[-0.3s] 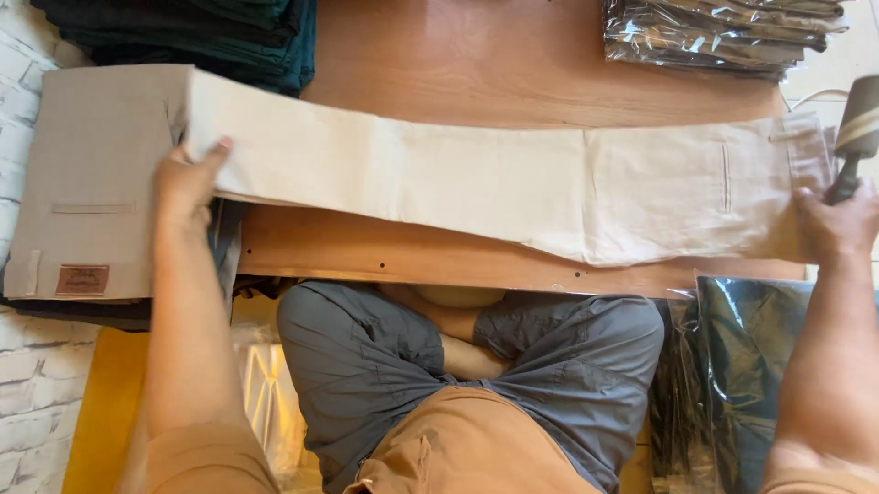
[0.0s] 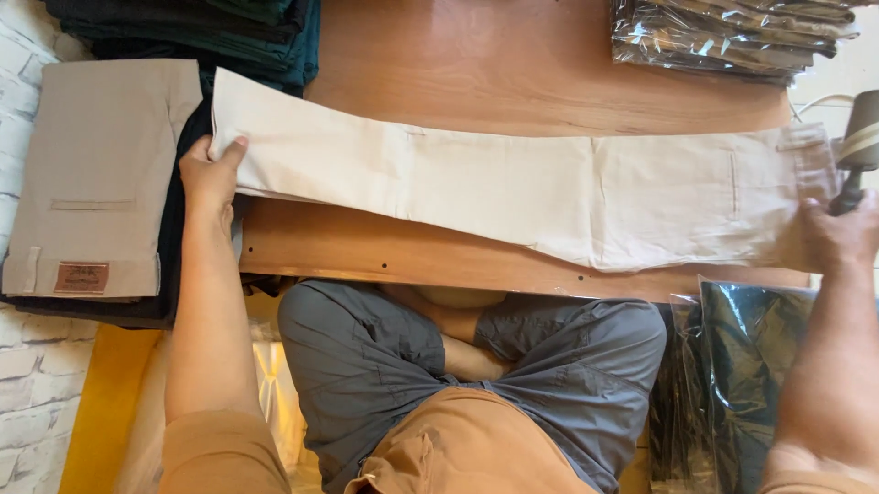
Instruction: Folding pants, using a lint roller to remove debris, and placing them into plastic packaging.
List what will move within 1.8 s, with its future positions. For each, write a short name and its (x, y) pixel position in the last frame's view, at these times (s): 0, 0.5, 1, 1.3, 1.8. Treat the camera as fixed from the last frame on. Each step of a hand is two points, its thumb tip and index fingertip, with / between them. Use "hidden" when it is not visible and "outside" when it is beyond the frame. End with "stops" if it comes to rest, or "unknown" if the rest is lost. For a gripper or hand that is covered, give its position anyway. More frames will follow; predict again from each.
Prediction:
lint roller: (858, 148) (773, 145) (570, 177) (702, 175) (707, 170)
left hand: (238, 145)/(232, 139) (328, 167)/(284, 127) (410, 187)/(385, 157) (299, 209)/(269, 204) (265, 172)/(281, 171)
right hand: (810, 202)/(842, 199) (758, 179)/(762, 201) (588, 215)/(588, 221) (680, 212)/(688, 215) (681, 209)/(694, 209)

